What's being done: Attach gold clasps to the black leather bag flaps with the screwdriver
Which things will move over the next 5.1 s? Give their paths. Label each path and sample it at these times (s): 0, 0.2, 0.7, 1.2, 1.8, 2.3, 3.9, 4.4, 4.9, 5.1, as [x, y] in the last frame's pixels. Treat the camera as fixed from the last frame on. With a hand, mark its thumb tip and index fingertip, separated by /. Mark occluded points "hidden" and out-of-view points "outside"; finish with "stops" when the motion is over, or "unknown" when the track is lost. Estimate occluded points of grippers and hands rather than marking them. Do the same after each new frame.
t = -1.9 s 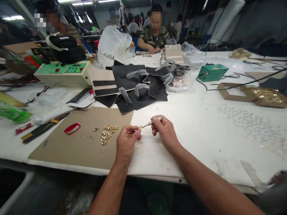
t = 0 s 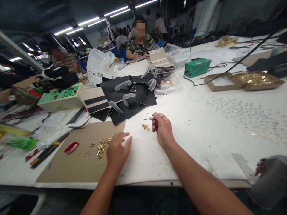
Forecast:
small white-handled screwdriver: [152, 118] [155, 116] [152, 118] [133, 136] [132, 136] [133, 137] [150, 124] [143, 131] [137, 138] [134, 135]
gold clasp: hidden hidden hidden hidden hidden hidden hidden [128, 147] [128, 146] [124, 142]
left hand: [129, 138]/[129, 134] [147, 131]/[147, 126] [143, 130]/[145, 129] [124, 143]/[126, 142] [125, 143]/[126, 142] [127, 143]/[128, 143] [139, 135]/[138, 133] [126, 150]/[128, 143] [127, 148]/[127, 146] [126, 145]/[126, 142]
right hand: [154, 113]/[154, 117] [156, 111]/[156, 116] [154, 113]/[153, 116] [133, 133]/[133, 135] [132, 134]/[133, 135] [131, 137]/[131, 138] [148, 121]/[149, 122] unknown

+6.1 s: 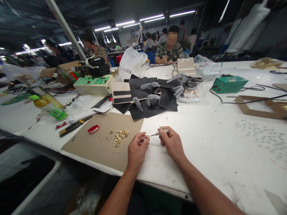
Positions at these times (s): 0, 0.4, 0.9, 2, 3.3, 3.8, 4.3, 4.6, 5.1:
small white-handled screwdriver: [159, 133] [157, 133] [158, 138] [182, 123] [92, 127] [89, 127] [111, 113] [165, 126] [168, 130]
left hand: [149, 139]/[145, 134] [148, 139]/[145, 133] [146, 145]/[145, 136] [160, 131]/[157, 129] unknown
right hand: [160, 129]/[159, 133] [157, 130]/[156, 134] [157, 136]/[154, 137] [189, 118]/[182, 121] [86, 129]/[88, 128] [85, 127]/[89, 128] [112, 109]/[115, 113] [166, 122]/[166, 126] [168, 127]/[167, 131]

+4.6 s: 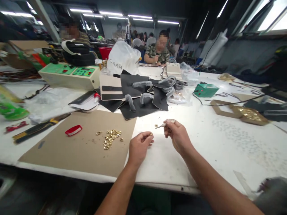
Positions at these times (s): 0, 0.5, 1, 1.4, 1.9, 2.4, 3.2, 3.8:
small white-handled screwdriver: [165, 124] [166, 128] [164, 130] [172, 126] [178, 122] [177, 121] [162, 131] [159, 133]
gold clasp: [156, 125] [156, 125] [156, 125] [156, 125] [156, 125] [158, 126] [150, 137] [149, 137]
left hand: [153, 135]/[152, 134] [156, 135]/[153, 134] [154, 135]/[153, 134] [150, 137]/[150, 136] [144, 128]/[141, 124] [159, 125]/[159, 126] [152, 138]/[151, 136] [151, 139]/[151, 137]
right hand: [166, 120]/[164, 124] [167, 125]/[165, 129] [164, 128]/[164, 131] [173, 121]/[171, 126] [181, 118]/[178, 122] [181, 116]/[177, 121] [161, 128]/[161, 132] [159, 132]/[157, 133]

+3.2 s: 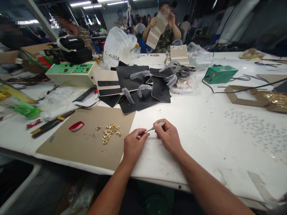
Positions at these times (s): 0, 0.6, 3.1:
small white-handled screwdriver: [156, 126] [154, 128] outside
left hand: [147, 134]/[146, 131] [147, 134]/[146, 132] [140, 144]/[135, 147]
right hand: [155, 124]/[155, 128] [153, 128]/[151, 129] [100, 125]/[112, 123]

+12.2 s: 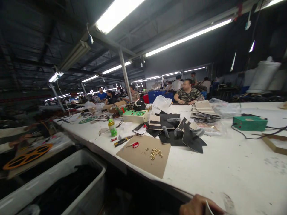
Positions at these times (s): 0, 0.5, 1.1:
black leather bag flap with beige striped back: hidden [219, 188] [211, 186]

